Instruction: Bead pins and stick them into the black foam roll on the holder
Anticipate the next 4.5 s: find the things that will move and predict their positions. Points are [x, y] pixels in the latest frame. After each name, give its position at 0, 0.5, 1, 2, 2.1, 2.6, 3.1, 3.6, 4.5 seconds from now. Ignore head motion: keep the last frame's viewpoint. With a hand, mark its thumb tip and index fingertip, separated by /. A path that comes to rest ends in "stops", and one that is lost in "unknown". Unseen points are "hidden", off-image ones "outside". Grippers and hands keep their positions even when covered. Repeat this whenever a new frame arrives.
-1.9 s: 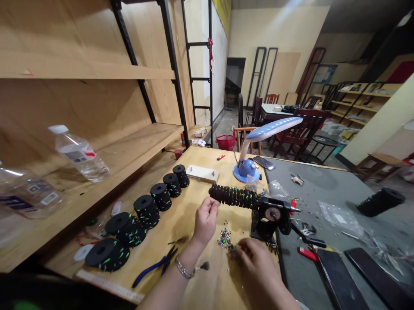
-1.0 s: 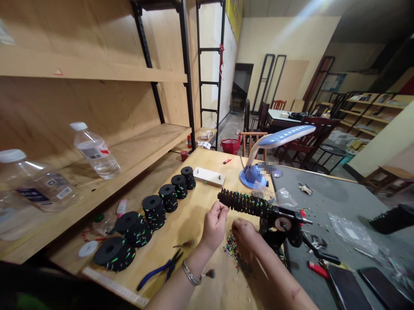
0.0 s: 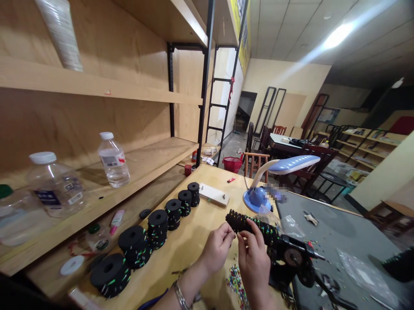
right hand: [242, 237]/[239, 235] [239, 236]/[238, 234] [240, 235]/[238, 234] [240, 235]/[237, 232] [239, 234]/[237, 232] [240, 232]/[238, 230] [244, 233]/[242, 227] [241, 234]/[243, 226] [240, 229]/[242, 222]

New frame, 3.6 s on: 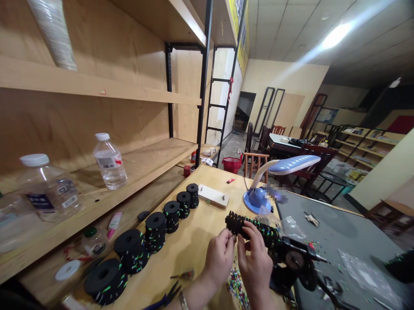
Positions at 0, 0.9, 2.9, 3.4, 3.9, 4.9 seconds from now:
right hand: [241, 237]/[243, 229] [240, 231]/[242, 224] outside unknown

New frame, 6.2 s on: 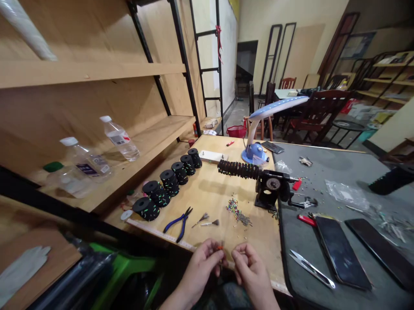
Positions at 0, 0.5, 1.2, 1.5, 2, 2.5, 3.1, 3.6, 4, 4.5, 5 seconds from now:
brass pin bundle with orange tie: [221, 247] [229, 259] [227, 263] [225, 268] [224, 267] [227, 271] [228, 268] [230, 269] [227, 275] [226, 265] [213, 241]
left hand: [226, 249]/[223, 252] [236, 262]/[232, 268] [236, 267]/[231, 271] [232, 271]/[228, 275] [234, 271]/[229, 279] [236, 275]/[231, 281] [236, 276]/[232, 283] [234, 277]/[234, 284] [230, 281]/[232, 285] [230, 269]/[231, 269] [218, 240]/[220, 243]
right hand: [234, 250]/[235, 256] [236, 258]/[236, 265] [236, 263]/[237, 273] [234, 272]/[236, 285] [231, 271]/[235, 285] [233, 268]/[234, 278] [237, 266]/[234, 273] [235, 270]/[235, 279] [240, 267]/[242, 278] [233, 272]/[236, 282] [237, 280]/[243, 291]

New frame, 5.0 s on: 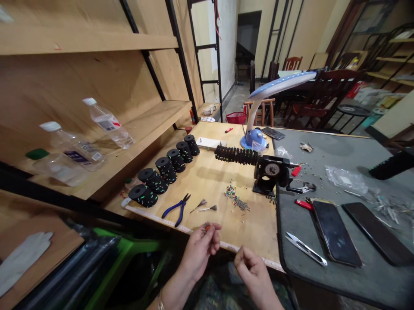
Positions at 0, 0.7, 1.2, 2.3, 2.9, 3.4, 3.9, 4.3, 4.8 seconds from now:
brass pin bundle with orange tie: [208, 226] [219, 240] [224, 246] hidden [195, 190] stops
grey pin bundle with white wrap: [210, 208] [210, 208] [210, 208] [210, 208] [215, 210] [227, 250] [227, 248] [225, 247] [222, 244]
left hand: [215, 225]/[217, 227] [232, 242]/[232, 244] [234, 244]/[235, 253] [193, 194]/[197, 188] [212, 213]/[218, 209] [234, 247]/[230, 249] [235, 248]/[231, 252] [234, 248]/[229, 252] [231, 246]/[227, 251]
right hand: [234, 260]/[239, 269] [238, 253]/[240, 264] [234, 249]/[230, 236] [238, 240]/[240, 250] [240, 239]/[239, 248] [235, 241]/[235, 250] [234, 242]/[234, 251] [234, 243]/[234, 252] [231, 249]/[232, 260]

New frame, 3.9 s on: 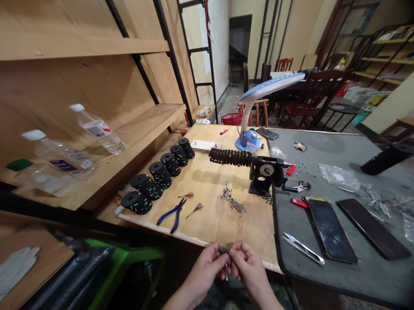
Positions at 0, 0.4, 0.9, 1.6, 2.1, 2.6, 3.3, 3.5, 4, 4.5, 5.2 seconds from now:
grey pin bundle with white wrap: [224, 253] [222, 251] [219, 249] [220, 253] [223, 256] [222, 256] [223, 248] [218, 245] [206, 238] [213, 246] [214, 244]
left hand: [232, 253]/[229, 257] [231, 252]/[227, 257] [228, 250]/[224, 256] [224, 253]/[226, 256] [224, 258]/[229, 258] [226, 258]/[229, 262] [225, 247]/[228, 249] [224, 238]/[227, 240] [216, 239]/[216, 241] [228, 248]/[223, 256] [231, 246]/[228, 251]
right hand: [231, 247]/[232, 256] [231, 247]/[232, 257] [228, 253]/[230, 265] [228, 253]/[231, 266] [230, 250]/[231, 260] [235, 247]/[235, 258] [228, 254]/[233, 262] [228, 257]/[234, 267] [236, 252]/[239, 263] stops

